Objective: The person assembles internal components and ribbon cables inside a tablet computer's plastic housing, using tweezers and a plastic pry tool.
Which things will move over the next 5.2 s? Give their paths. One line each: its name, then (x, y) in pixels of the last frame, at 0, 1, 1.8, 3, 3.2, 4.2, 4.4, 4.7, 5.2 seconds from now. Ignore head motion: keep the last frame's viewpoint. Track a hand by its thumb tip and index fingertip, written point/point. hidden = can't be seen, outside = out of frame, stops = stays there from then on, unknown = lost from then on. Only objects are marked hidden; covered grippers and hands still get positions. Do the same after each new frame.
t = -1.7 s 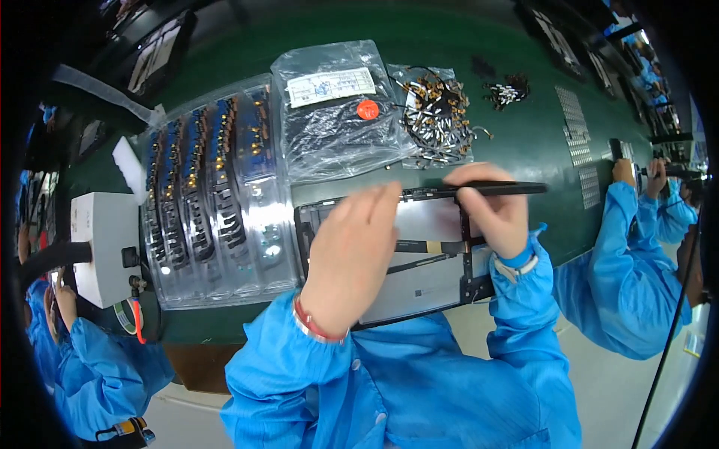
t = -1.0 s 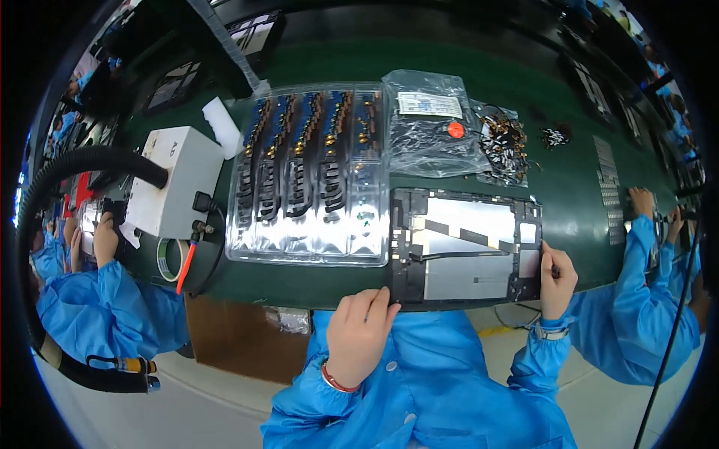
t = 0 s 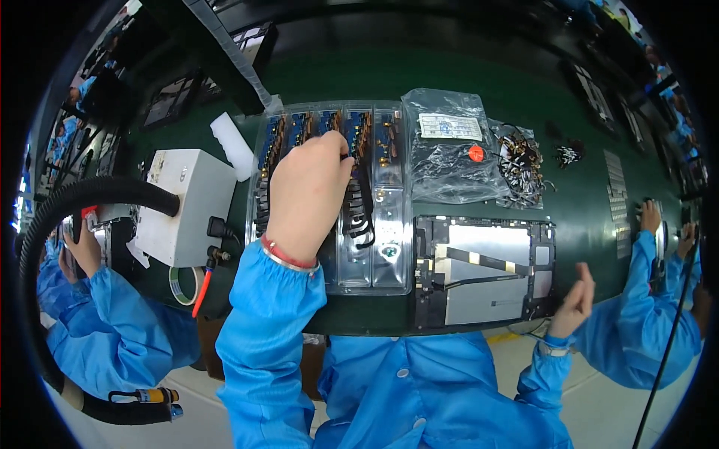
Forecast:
black tweezers: hidden (459, 377) (430, 362) (449, 348) (451, 363) (545, 363) (597, 343) (516, 259) (508, 263)
black ribbon cable with blue end: (357, 191) (422, 325) (385, 338) (393, 336) (391, 335) (485, 344) (555, 327) (509, 221) (499, 224)
left hand: (342, 163)/(335, 153) (403, 358)/(411, 355) (247, 361)/(242, 356) (382, 336)/(382, 325) (390, 337)/(380, 330) (372, 262)/(378, 247) (389, 276)/(399, 250) (487, 241)/(501, 212) (485, 241)/(493, 202)
right hand: (580, 282)/(581, 266) (415, 362)/(416, 345) (407, 365)/(395, 349) (399, 342)/(397, 330) (398, 348)/(399, 336) (496, 349)/(505, 340) (566, 311)/(570, 303) (522, 236)/(520, 222) (508, 242)/(505, 223)

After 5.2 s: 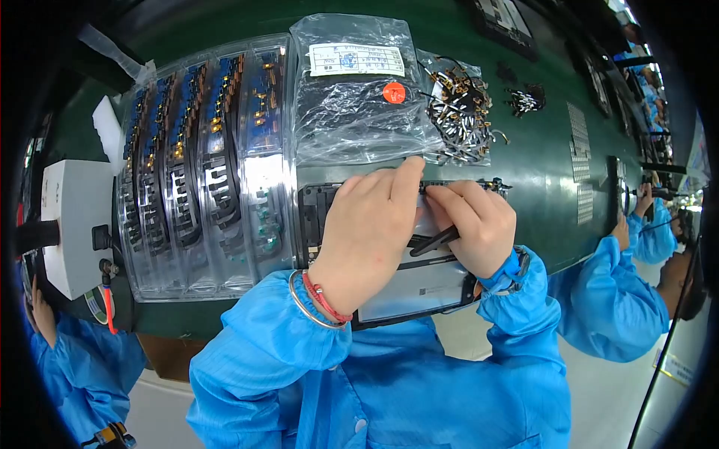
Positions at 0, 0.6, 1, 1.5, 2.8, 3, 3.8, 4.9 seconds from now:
black tablet housing with silver panel: (407, 251) (407, 251) (407, 251) (407, 251) (403, 265) (413, 287) (501, 386) (407, 267)
black tweezers: (440, 239) (520, 177) (533, 196) (509, 206) (447, 231) (449, 232) hidden (475, 262)
black ribbon cable with blue end: (427, 189) (461, 190) (459, 192) (465, 194) (426, 206) hidden hidden (448, 215)
left hand: (408, 211)/(417, 161) (420, 215)/(440, 177) (422, 225)/(423, 192) (410, 227)/(422, 211) (382, 335)/(401, 309) (408, 345)/(423, 319) (450, 375)/(505, 378) (340, 373)/(337, 346)
right hand: (440, 211)/(435, 188) (501, 175)/(506, 177) (500, 188)/(509, 180) (490, 196)/(500, 184) (454, 226)/(429, 198) (459, 228)/(433, 204) (602, 252)/(624, 209) (489, 247)/(489, 202)

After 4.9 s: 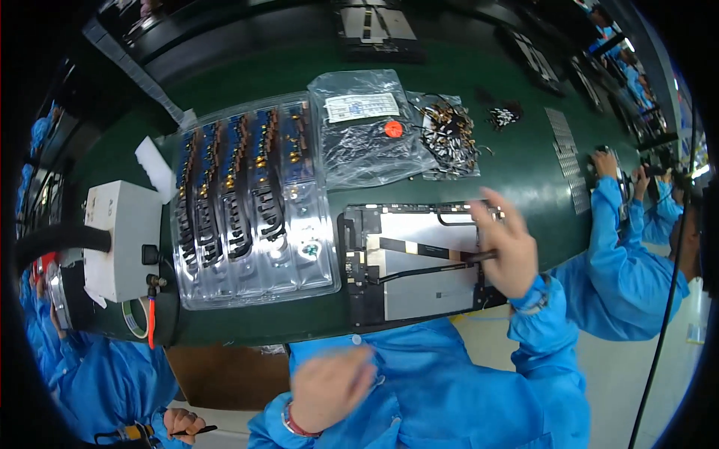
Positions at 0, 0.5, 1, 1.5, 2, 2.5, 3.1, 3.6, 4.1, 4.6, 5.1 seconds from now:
black tablet housing with silver panel: (421, 264) (435, 271) (485, 49) (435, 54) (405, 40) stops
black tablet housing with silver panel: (376, 28) (376, 28) (376, 28) (376, 28) (328, 27) (320, 16) (417, 249) (447, 251) (419, 261) stops
black tweezers: (481, 257) (543, 294) (564, 78) (563, 124) (552, 193) (521, 284) (540, 186) (538, 248) (559, 249) (438, 160) (437, 161)
left hand: (372, 372)/(368, 345) (360, 350)/(349, 332) outside (255, 115)/(282, 45) (282, 49)/(289, 63) (286, 22)/(282, 32) (302, 246)/(308, 213) (379, 333)/(385, 310) (403, 301)/(390, 262) (394, 211)/(374, 188) (395, 213)/(375, 189)
right hand: (492, 243)/(483, 202) (519, 284)/(522, 254) (541, 70)/(543, 64) (488, 56)/(492, 57) (484, 71)/(490, 57) (503, 285)/(497, 265) (531, 195)/(500, 185) (521, 250)/(511, 238) (551, 228)/(535, 232) (409, 170)/(402, 151) (407, 168)/(404, 153)

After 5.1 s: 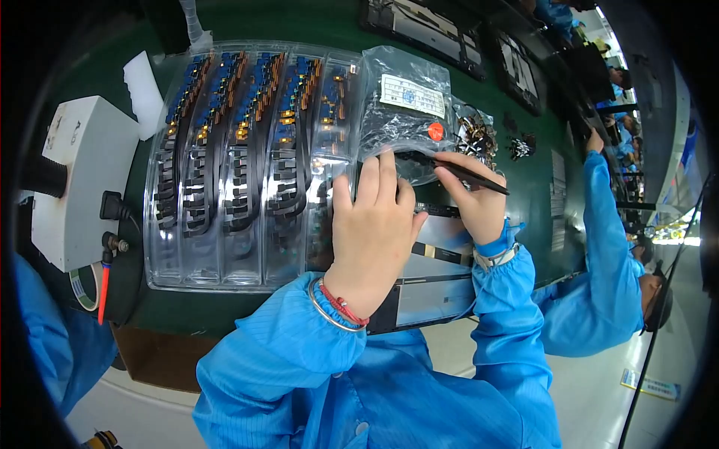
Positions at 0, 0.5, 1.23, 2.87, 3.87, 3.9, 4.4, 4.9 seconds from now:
black tweezers: (467, 175) (466, 171) (462, 176) (268, 420) (495, 222) (497, 223) (495, 222) (513, 267)
left hand: (414, 214)/(401, 184) (414, 213)/(402, 184) (413, 213)/(401, 184) (145, 408)/(132, 372) (431, 237)/(448, 205) (431, 237)/(449, 204) (433, 234)/(444, 193) (401, 335)/(416, 318)
right hand: (437, 172)/(437, 156) (437, 169)/(437, 155) (435, 174)/(433, 160) (259, 441)/(238, 436) (470, 222)/(469, 207) (471, 222)/(470, 207) (469, 221)/(470, 205) (508, 264)/(505, 253)

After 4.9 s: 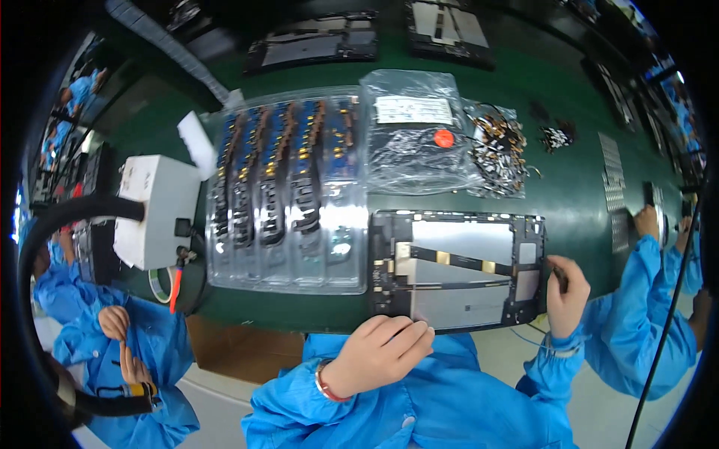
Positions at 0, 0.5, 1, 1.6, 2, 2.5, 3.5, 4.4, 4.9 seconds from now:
black tweezers: (559, 277) (547, 325) (494, 369) (446, 317) (432, 367) (397, 394) (431, 372) (474, 392) (580, 340)
black ribbon cable with blue end: hidden hidden hidden (394, 321) (389, 321) (351, 369) (384, 351) (422, 351) (540, 326)
left hand: (420, 343)/(432, 327) (339, 213)/(340, 196) (301, 133)/(304, 127) (375, 381)/(378, 380) (374, 358)/(376, 352) (257, 362)/(254, 360) (369, 350)/(372, 342) (339, 207)/(338, 203) (333, 232)/(343, 205)
right hand: (554, 274)/(550, 261) (543, 301)/(541, 287) (479, 335)/(472, 326) (392, 333)/(375, 319) (387, 357)/(382, 341) (371, 379)/(360, 372) (379, 364)/(380, 342) (421, 361)/(425, 354) (554, 302)/(559, 290)

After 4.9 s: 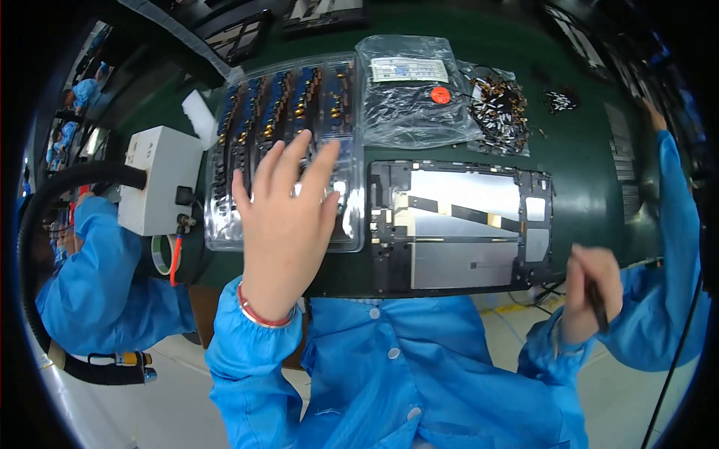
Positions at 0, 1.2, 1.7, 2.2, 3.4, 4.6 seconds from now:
black tablet housing with silver panel: (462, 227) (462, 227) (462, 227) (462, 227) (449, 241) (535, 309)
black tweezers: (595, 303) (556, 201) (564, 196) (536, 205) (488, 215) hidden
black ribbon cable with blue end: (550, 288) (508, 195) (505, 186) (513, 186) (475, 198) hidden
left hand: (323, 188)/(332, 159) (455, 189)/(488, 150) (443, 208)/(469, 174) (460, 213)/(464, 201) (425, 310)/(447, 293) (495, 352)/(554, 343)
right hand: (565, 262)/(569, 247) (549, 194)/(548, 174) (546, 188)/(549, 171) (536, 194)/(539, 172) (497, 210)/(473, 184) (551, 173)/(543, 116)

